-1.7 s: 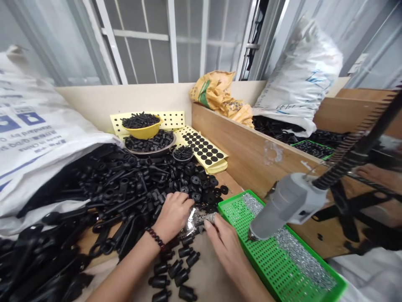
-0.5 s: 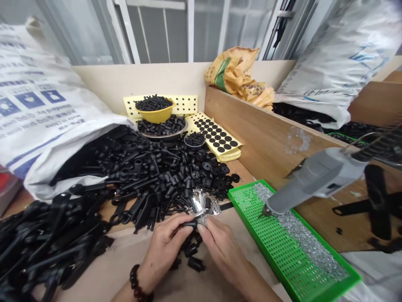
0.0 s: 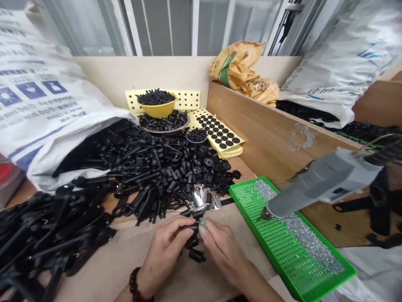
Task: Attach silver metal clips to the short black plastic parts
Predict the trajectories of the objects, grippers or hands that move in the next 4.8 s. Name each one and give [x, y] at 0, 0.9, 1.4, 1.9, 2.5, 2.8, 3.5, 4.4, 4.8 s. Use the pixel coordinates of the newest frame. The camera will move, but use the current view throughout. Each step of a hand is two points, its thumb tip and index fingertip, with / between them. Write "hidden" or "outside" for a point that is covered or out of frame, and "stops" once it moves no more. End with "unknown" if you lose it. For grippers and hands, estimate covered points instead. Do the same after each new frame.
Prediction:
short black plastic part: [193, 226] [192, 237] [194, 239] [187, 234] [173, 217] hidden hidden hidden hidden
short black plastic part: hidden hidden hidden hidden hidden hidden [193, 184] [180, 210] [188, 217]
silver metal clip: [200, 224] [197, 236] hidden hidden hidden hidden hidden hidden hidden
left hand: [190, 228]/[196, 225] [192, 233]/[195, 238] [193, 240]/[198, 239] [183, 235]/[184, 232] [170, 218]/[175, 219] [186, 208]/[191, 210] [193, 187]/[197, 186] [180, 214]/[186, 210] [188, 219]/[194, 214]
right hand: [202, 227]/[201, 242] [205, 242]/[202, 252] [202, 243]/[201, 257] [192, 236]/[193, 249] [211, 203]/[214, 208] [210, 198]/[212, 202] [211, 198]/[210, 203] [200, 206]/[199, 210] [206, 217]/[200, 223]

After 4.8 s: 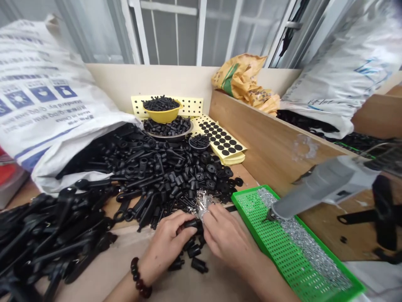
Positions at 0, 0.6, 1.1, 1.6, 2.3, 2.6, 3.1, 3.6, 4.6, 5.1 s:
short black plastic part: [192, 224] [197, 236] [197, 243] [201, 255] [197, 232] [198, 223] [197, 227] [195, 234] [197, 242] [199, 245]
left hand: [193, 226]/[198, 221] [199, 241]/[207, 233] [199, 247]/[207, 242] [198, 261]/[208, 251] [197, 237]/[203, 233] [197, 226]/[201, 222] [198, 229]/[204, 225] [196, 236]/[201, 231] [195, 238]/[198, 236] [196, 247]/[204, 243]
right hand: [210, 224]/[205, 231] [212, 239]/[208, 247] [211, 249]/[206, 259] [209, 255]/[206, 272] [208, 236]/[206, 248] [207, 213]/[207, 220] [205, 224]/[203, 237] [206, 238]/[201, 250] [208, 246]/[205, 256] [207, 244]/[206, 262]

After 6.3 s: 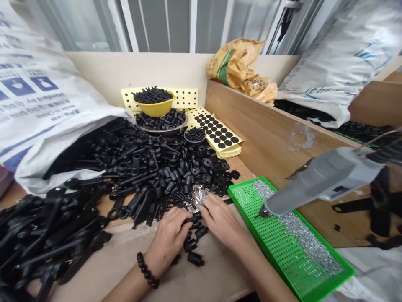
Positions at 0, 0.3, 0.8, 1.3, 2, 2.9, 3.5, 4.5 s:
short black plastic part: hidden hidden hidden hidden hidden [188, 207] [188, 221] [190, 233]
left hand: [190, 221]/[195, 221] [190, 221]/[196, 221] [182, 217]/[188, 217] [181, 207]/[190, 203] [184, 186]/[193, 188] [189, 209]/[195, 206] [191, 225]/[197, 221] [189, 235]/[197, 234]
right hand: [203, 205]/[203, 212] [197, 202]/[198, 206] [197, 202]/[195, 205] [195, 202]/[194, 202] [206, 194]/[207, 207] [204, 207]/[205, 217] [204, 222]/[204, 230] [200, 233]/[199, 247]

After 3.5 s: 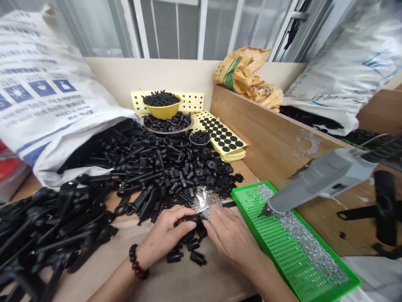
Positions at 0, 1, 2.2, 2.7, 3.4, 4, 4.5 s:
short black plastic part: [192, 219] [193, 230] [193, 245] [196, 246] [198, 231] hidden hidden
left hand: [195, 222]/[200, 219] [193, 232]/[201, 232] [194, 247]/[200, 245] [195, 249]/[201, 245] [197, 234]/[202, 233] [189, 231]/[194, 230] [183, 203]/[184, 212]
right hand: [207, 221]/[208, 229] [203, 231]/[202, 245] [204, 245]/[203, 262] [204, 241]/[202, 257] [207, 227]/[210, 243] [215, 216]/[222, 228] [209, 206]/[216, 220]

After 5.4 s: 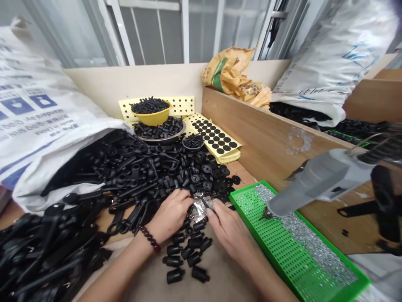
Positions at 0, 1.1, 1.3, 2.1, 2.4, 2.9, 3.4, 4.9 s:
short black plastic part: hidden [194, 228] [195, 232] [197, 260] [199, 267] [197, 271] [198, 271] [189, 249]
silver metal clip: hidden [201, 227] [200, 228] [204, 258] hidden hidden hidden hidden
left hand: [188, 205]/[197, 208] [195, 230]/[200, 227] [195, 232]/[198, 231] [198, 262]/[199, 261] [200, 270]/[199, 267] [198, 275]/[198, 270] [196, 272]/[204, 272] [187, 253]/[188, 248]
right hand: [210, 209]/[210, 220] [207, 233]/[202, 241] [205, 237]/[200, 247] [210, 267]/[207, 280] [209, 269]/[206, 284] [210, 271]/[208, 286] [209, 265]/[207, 283] [201, 250]/[202, 263]

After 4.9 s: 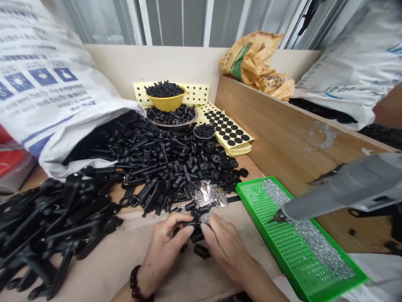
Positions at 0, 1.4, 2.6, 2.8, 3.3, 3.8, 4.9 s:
short black plastic part: [194, 223] [187, 217] hidden hidden hidden hidden hidden
short black plastic part: hidden hidden hidden hidden [186, 180] [195, 202] [201, 224]
left hand: [192, 227]/[193, 223] [186, 218]/[192, 215] [187, 186]/[190, 183] [178, 185]/[181, 182] [186, 182]/[189, 179] [196, 203]/[207, 200] [200, 224]/[209, 224]
right hand: [206, 225]/[205, 237] [210, 198]/[214, 210] [202, 188]/[203, 197] [205, 188]/[208, 199] [210, 187]/[210, 197] [208, 206]/[204, 214] [211, 227]/[209, 238]

